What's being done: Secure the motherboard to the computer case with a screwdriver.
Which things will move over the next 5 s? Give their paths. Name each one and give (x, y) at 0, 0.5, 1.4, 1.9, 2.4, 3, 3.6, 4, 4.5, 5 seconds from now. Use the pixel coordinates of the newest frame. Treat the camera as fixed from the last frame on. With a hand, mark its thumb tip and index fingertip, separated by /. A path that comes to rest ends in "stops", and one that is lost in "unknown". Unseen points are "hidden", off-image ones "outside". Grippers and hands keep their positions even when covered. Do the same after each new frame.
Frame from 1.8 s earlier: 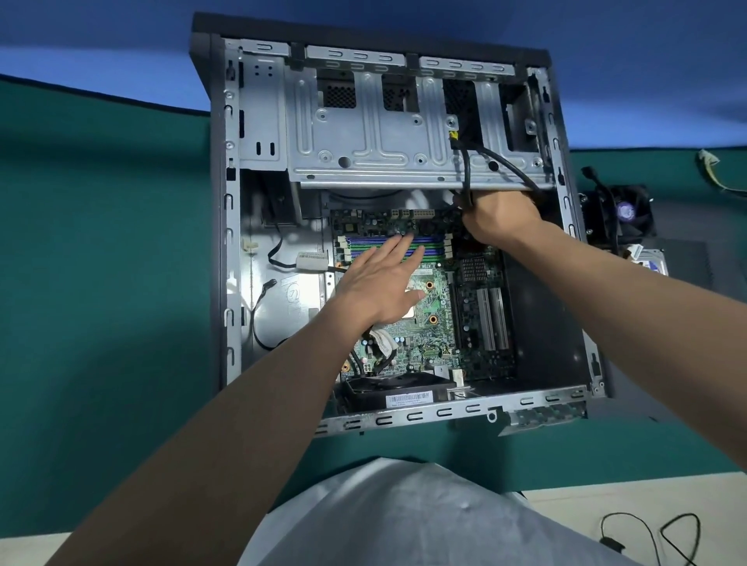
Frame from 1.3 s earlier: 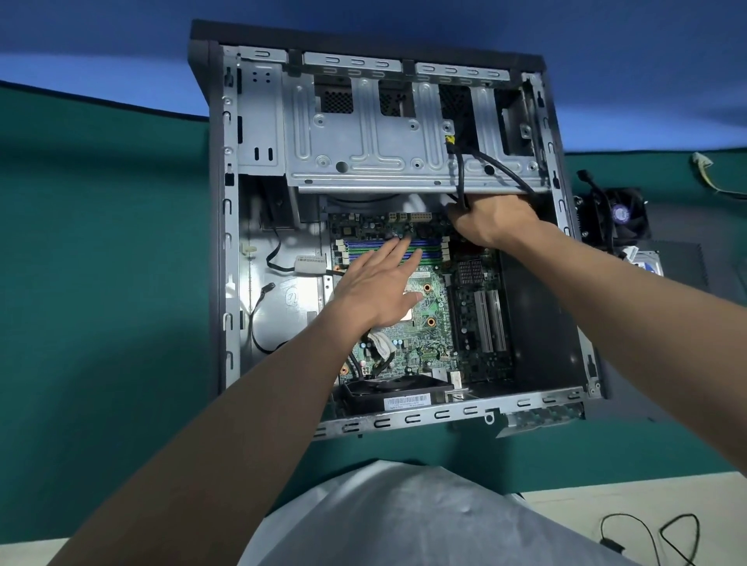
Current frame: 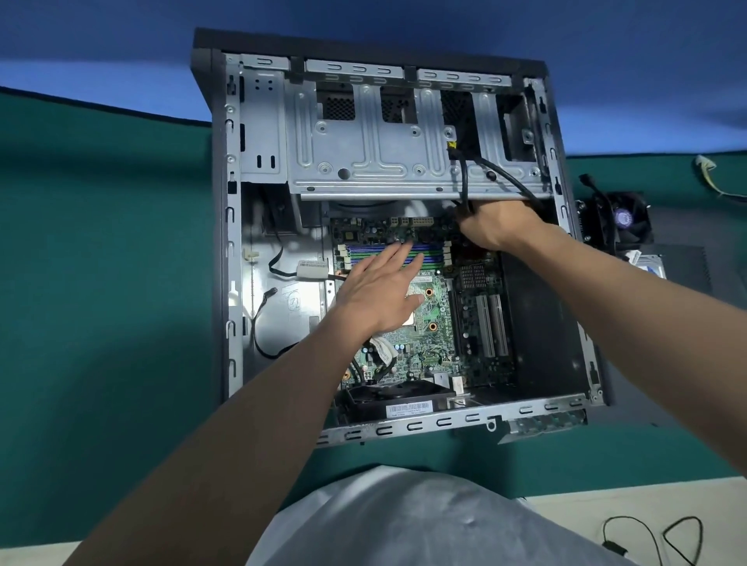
silver precision screwdriver: hidden hidden hidden (506, 306) (636, 300) (618, 286) (535, 265) (568, 255) (680, 256) (544, 270)
black cable with yellow connector: (463, 179) (463, 179) (463, 179) (463, 179) (469, 175) (466, 275) stops
small silver screw: hidden hidden hidden hidden hidden (573, 284) (601, 275) (627, 268) (673, 254) (527, 277)
left hand: (423, 290)/(421, 244) (423, 288)/(420, 244) (419, 292)/(420, 244) (470, 229)/(458, 218) (483, 191)/(486, 221) (472, 302)/(458, 303) (472, 322)/(455, 291) (476, 316)/(456, 292) (629, 250)/(651, 238) (510, 279)/(521, 272)
right hand: (455, 212)/(457, 196) (458, 201)/(467, 191) (456, 209)/(465, 219) (495, 284)/(505, 283) (630, 294)/(638, 279) (599, 308)/(603, 298) (535, 273)/(531, 276) (547, 260)/(548, 269) (639, 255)/(642, 257) (496, 282)/(498, 285)

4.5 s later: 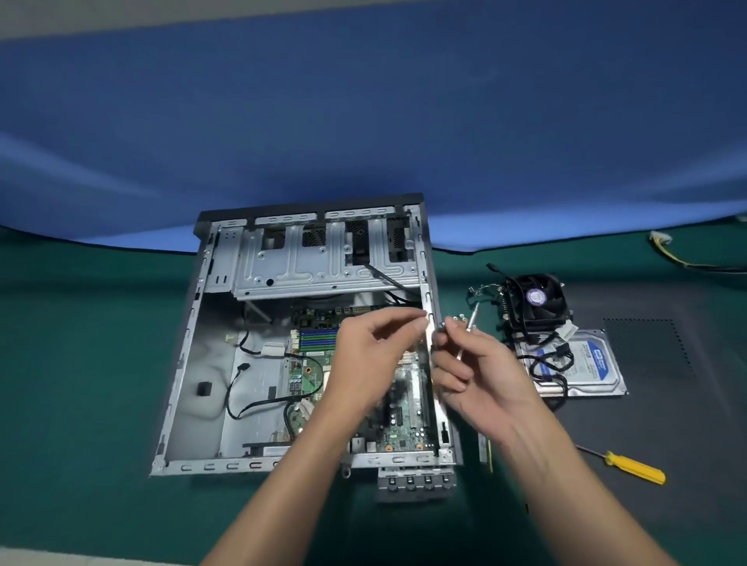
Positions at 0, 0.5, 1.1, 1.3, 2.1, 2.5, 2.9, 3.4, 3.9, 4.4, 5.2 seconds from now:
silver precision screwdriver: (469, 327) (362, 340) hidden hidden hidden (336, 348) (329, 347) (299, 329) (291, 334) hidden hidden
black cable with white connector: (273, 350) (273, 350) (289, 356) (284, 358) (267, 384) (219, 358) stops
small silver screw: (440, 326) (328, 344) (232, 353) (236, 343) (268, 328) (286, 351) (289, 353) hidden hidden hidden hidden
left hand: (423, 324)/(428, 314) (331, 347)/(334, 342) (241, 353)/(234, 351) (244, 343)/(242, 341) (273, 327)/(270, 326) (288, 352)/(286, 349) (295, 352)/(292, 350) (290, 345)/(294, 349) (283, 349)/(287, 353) (277, 354)/(279, 360) (277, 357)/(280, 363)
right hand: (437, 328)/(437, 329) (329, 350)/(329, 352) (318, 375)/(321, 377) (321, 380)/(318, 380) (286, 388)/(293, 381) (328, 358)/(325, 366) (319, 356)/(317, 364) (303, 325)/(307, 318) (283, 335)/(289, 335) (282, 334)/(286, 337) (278, 334)/(282, 324)

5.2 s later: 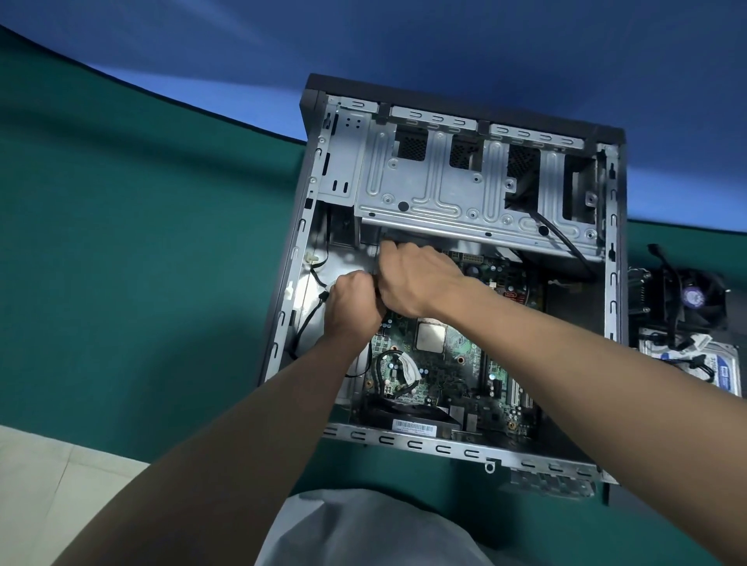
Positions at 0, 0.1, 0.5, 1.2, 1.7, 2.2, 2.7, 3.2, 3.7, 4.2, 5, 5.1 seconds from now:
left hand: (365, 293)/(366, 300) (366, 292)/(368, 297) (359, 294)/(369, 295) (351, 343)/(383, 323) (355, 349)/(370, 343) (360, 345)/(373, 343) (354, 345)/(373, 345) (356, 343)/(370, 345) (363, 345)/(371, 346) (362, 343)/(372, 344) (364, 346)/(373, 344) (362, 347)/(378, 345)
right hand: (388, 273)/(387, 258) (393, 275)/(385, 256) (390, 272)/(384, 252) (381, 263)/(399, 264) (388, 270)/(385, 247) (391, 265)/(393, 263) (381, 263)/(392, 260) (381, 264)/(390, 254) (380, 263)/(381, 260) (369, 269)/(378, 268) (374, 278)/(377, 270) (380, 275)/(381, 271)

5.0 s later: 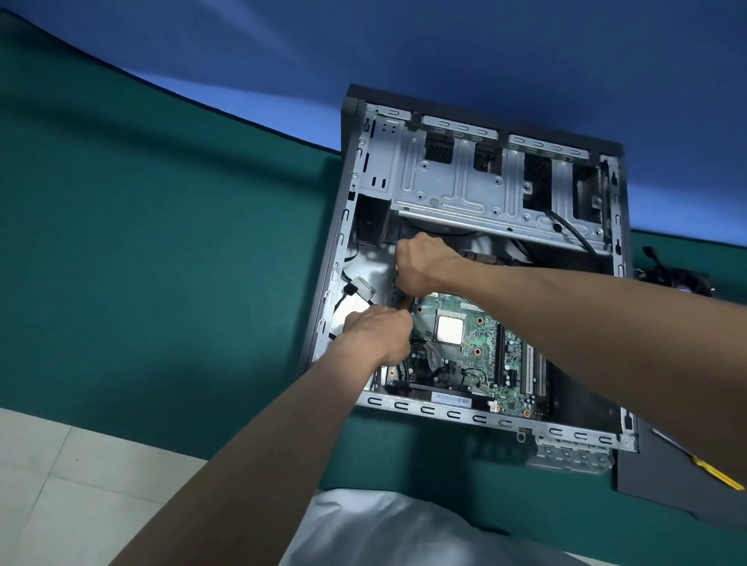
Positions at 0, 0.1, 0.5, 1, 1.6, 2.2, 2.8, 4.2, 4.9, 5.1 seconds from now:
silver precision screwdriver: hidden hidden hidden hidden hidden hidden hidden (585, 321) (713, 312) (663, 318)
black cable with yellow connector: (490, 309) (490, 309) (490, 309) (490, 309) (490, 309) (490, 309) (490, 309) (464, 305) (473, 306) (476, 306)
small silver screw: hidden hidden hidden hidden hidden hidden hidden hidden (647, 301) (609, 301)
left hand: (391, 334)/(400, 331) (390, 335)/(404, 333) (392, 333)/(399, 332) (381, 343)/(391, 338) (381, 342)/(391, 335) (383, 337)/(396, 332) (486, 323)/(489, 302) (464, 312)/(460, 270) (634, 296)/(651, 289) (599, 305)/(623, 295)
right hand: (402, 270)/(404, 263) (407, 268)/(407, 265) (406, 266)/(410, 265) (377, 270)/(382, 271) (412, 270)/(416, 272) (412, 268)/(414, 267) (636, 311)/(664, 319) (575, 329)/(571, 328) (638, 306)/(662, 299) (602, 311)/(616, 302)

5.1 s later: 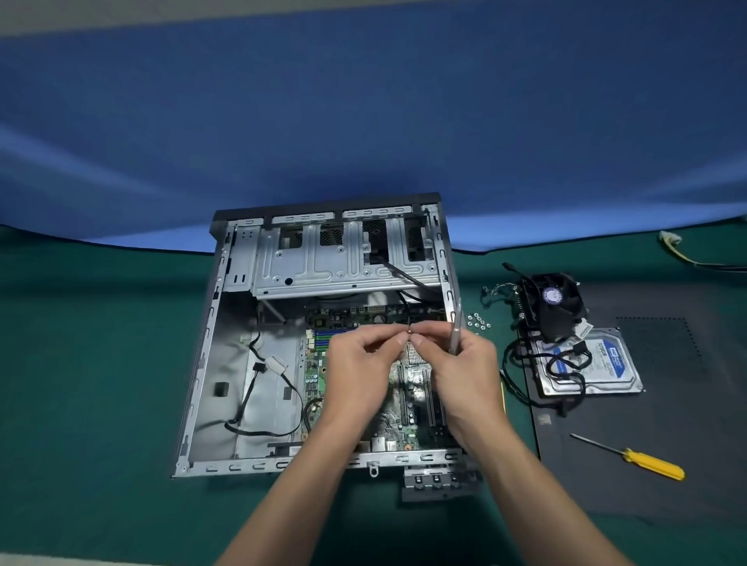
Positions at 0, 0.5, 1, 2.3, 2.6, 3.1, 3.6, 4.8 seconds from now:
silver precision screwdriver: (455, 333) (393, 350) (382, 362) (420, 343) hidden hidden hidden hidden
black cable with yellow connector: (372, 354) (371, 354) (384, 388) hidden hidden hidden hidden hidden
small silver screw: (409, 330) (343, 347) (351, 341) hidden hidden hidden hidden hidden
left hand: (405, 335)/(412, 323) (343, 347)/(347, 347) (350, 340)/(351, 338) (401, 344)/(400, 340) (395, 349)/(400, 340) (395, 345)/(395, 337) (394, 344)/(394, 329) (390, 338)/(393, 328)
right hand: (410, 339)/(410, 330) (381, 359)/(373, 359) (400, 373)/(400, 375) (415, 347)/(411, 350) (417, 341)/(421, 341) (399, 339)/(402, 331) (407, 336)/(404, 315) (407, 333)/(405, 311)

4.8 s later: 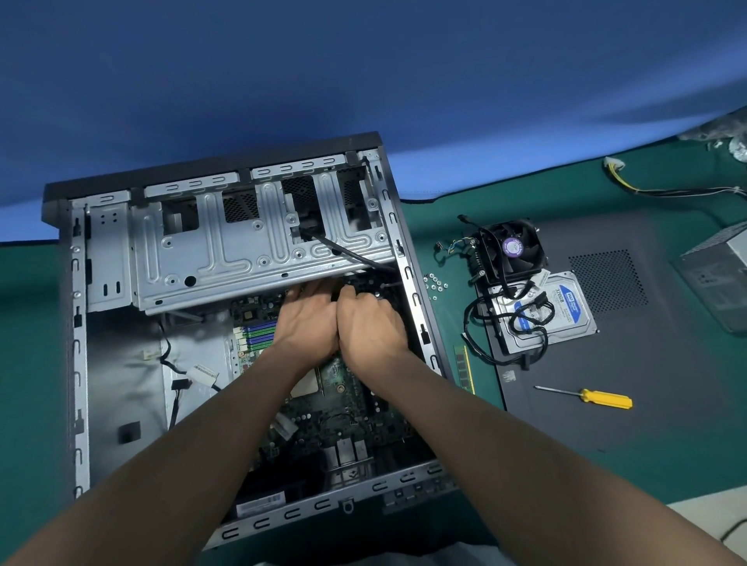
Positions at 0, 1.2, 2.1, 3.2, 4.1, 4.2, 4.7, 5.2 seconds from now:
left hand: (340, 320)/(341, 307) (317, 339)/(317, 301) (315, 375)/(310, 318) stops
right hand: (360, 318)/(353, 290) (349, 300)/(350, 294) (338, 306)/(354, 305) (344, 309)/(346, 318) (342, 311)/(344, 309) (346, 312)/(350, 302) (327, 314)/(339, 311) (329, 310)/(336, 304)

